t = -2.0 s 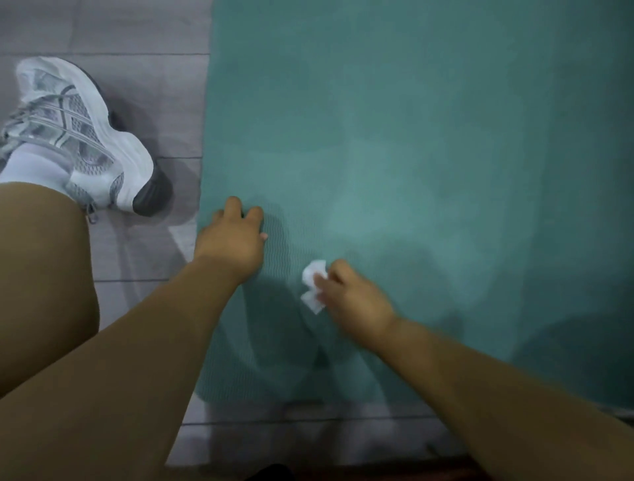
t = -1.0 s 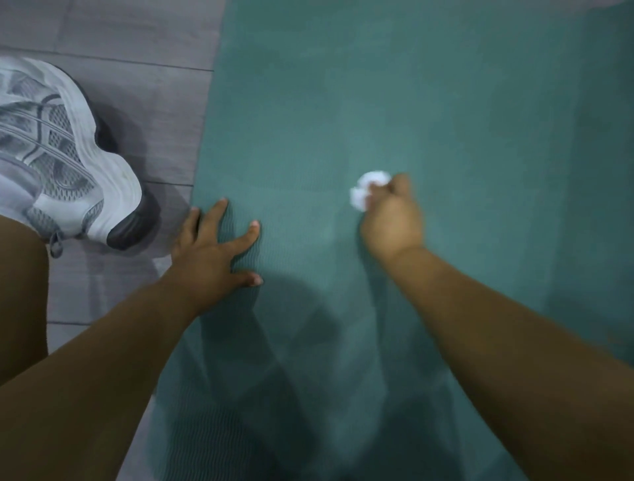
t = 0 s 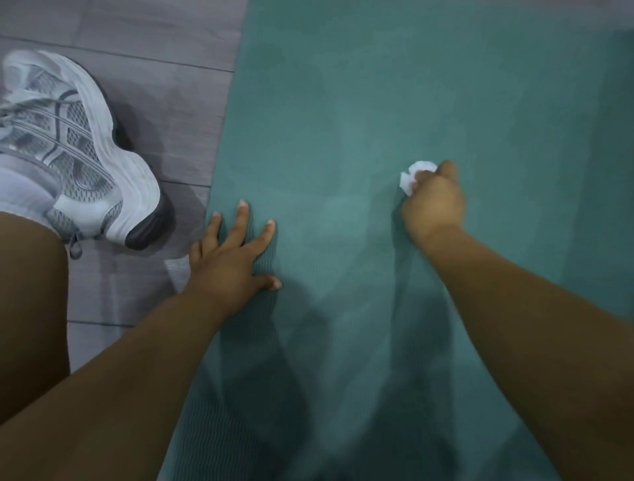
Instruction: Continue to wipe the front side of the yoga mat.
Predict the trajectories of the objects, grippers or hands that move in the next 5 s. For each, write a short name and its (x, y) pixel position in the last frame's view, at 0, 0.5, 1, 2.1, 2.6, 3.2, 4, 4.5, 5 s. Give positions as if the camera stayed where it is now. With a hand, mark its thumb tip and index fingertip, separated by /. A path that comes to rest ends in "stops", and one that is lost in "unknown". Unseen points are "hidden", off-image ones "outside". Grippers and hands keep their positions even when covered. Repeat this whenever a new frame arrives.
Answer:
white wet wipe: (417, 176) (423, 221) (387, 282) (330, 431) (401, 456) (420, 436) (345, 258) (341, 201) (341, 194)
left hand: (283, 278)/(273, 214) (268, 296)/(258, 241) (238, 341)/(242, 279) (224, 391)/(250, 323) outside/(258, 410) outside/(246, 476) (226, 335)/(218, 302) (231, 317)/(213, 265) (230, 315)/(211, 257)
right hand: (415, 182)/(409, 181) (423, 231)/(415, 229) (393, 292)/(390, 275) (343, 463)/(329, 446) (400, 475)/(392, 440) (448, 456)/(432, 406) (347, 276)/(336, 245) (343, 203)/(339, 174) (341, 204)/(335, 191)

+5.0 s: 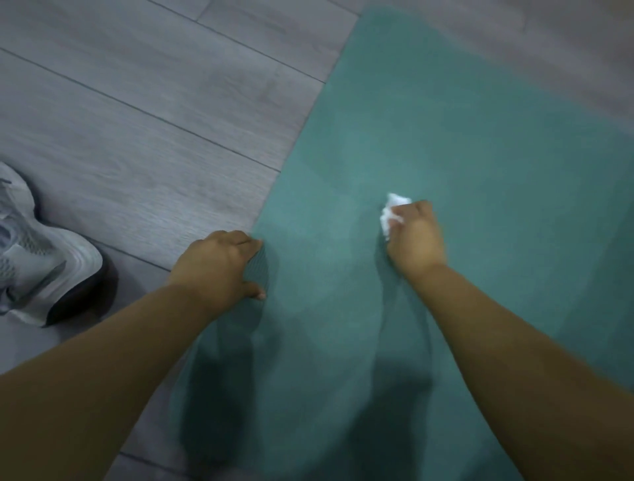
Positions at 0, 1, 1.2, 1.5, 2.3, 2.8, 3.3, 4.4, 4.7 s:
white wet wipe: (392, 213) (319, 186) (316, 178) (291, 182) (271, 230) (289, 244) (258, 315) (349, 319) (297, 305)
left hand: (269, 290)/(263, 233) (246, 278)/(257, 234) (244, 282)/(261, 230) (238, 284)/(251, 232) (195, 310)/(205, 264) (202, 310)/(212, 266) (192, 309)/(209, 262) (218, 309)/(213, 289) (219, 307)/(215, 285)
right hand: (390, 221)/(386, 209) (328, 187)/(318, 175) (319, 178)/(313, 166) (306, 178)/(291, 168) (276, 241)/(267, 227) (286, 253)/(285, 246) (258, 324)/(257, 314) (354, 316)/(357, 308) (294, 313)/(293, 300)

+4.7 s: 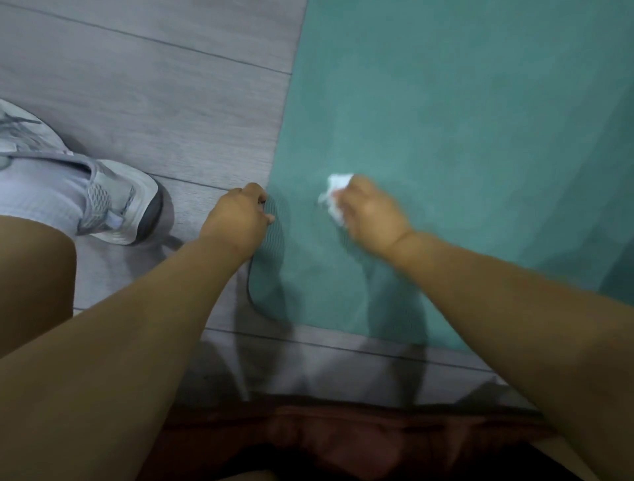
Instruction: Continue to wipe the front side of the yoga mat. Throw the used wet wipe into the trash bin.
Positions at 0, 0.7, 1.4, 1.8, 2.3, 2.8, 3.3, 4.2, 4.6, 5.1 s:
green yoga mat: (461, 164) (461, 164) (559, 168) (591, 180) outside outside (524, 107) stops
white wet wipe: (337, 196) (415, 212) (467, 299) (479, 294) (530, 160) (321, 100) (475, 81) hidden outside (599, 70)
left hand: (269, 211)/(259, 196) (277, 232)/(260, 227) (304, 273)/(256, 245) (298, 230)/(289, 216) outside outside outside unknown
right hand: (336, 202)/(332, 194) (421, 216)/(417, 209) (446, 358)/(454, 293) (496, 330)/(477, 290) (553, 211)/(527, 162) (292, 145)/(301, 79) (503, 80)/(473, 66) unknown

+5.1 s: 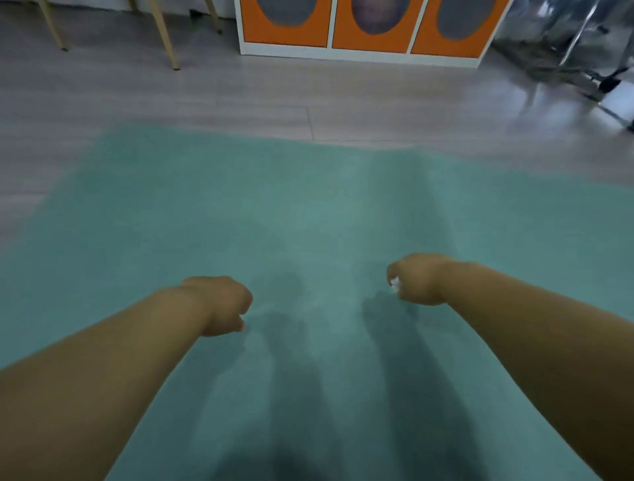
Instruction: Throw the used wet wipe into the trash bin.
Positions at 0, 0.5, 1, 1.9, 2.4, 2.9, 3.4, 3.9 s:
white wet wipe: (395, 285) (471, 176) hidden hidden hidden hidden hidden hidden
left hand: (249, 320)/(246, 307) (279, 142)/(268, 147) unknown
right hand: (393, 280)/(393, 282) (483, 142)/(474, 158) unknown

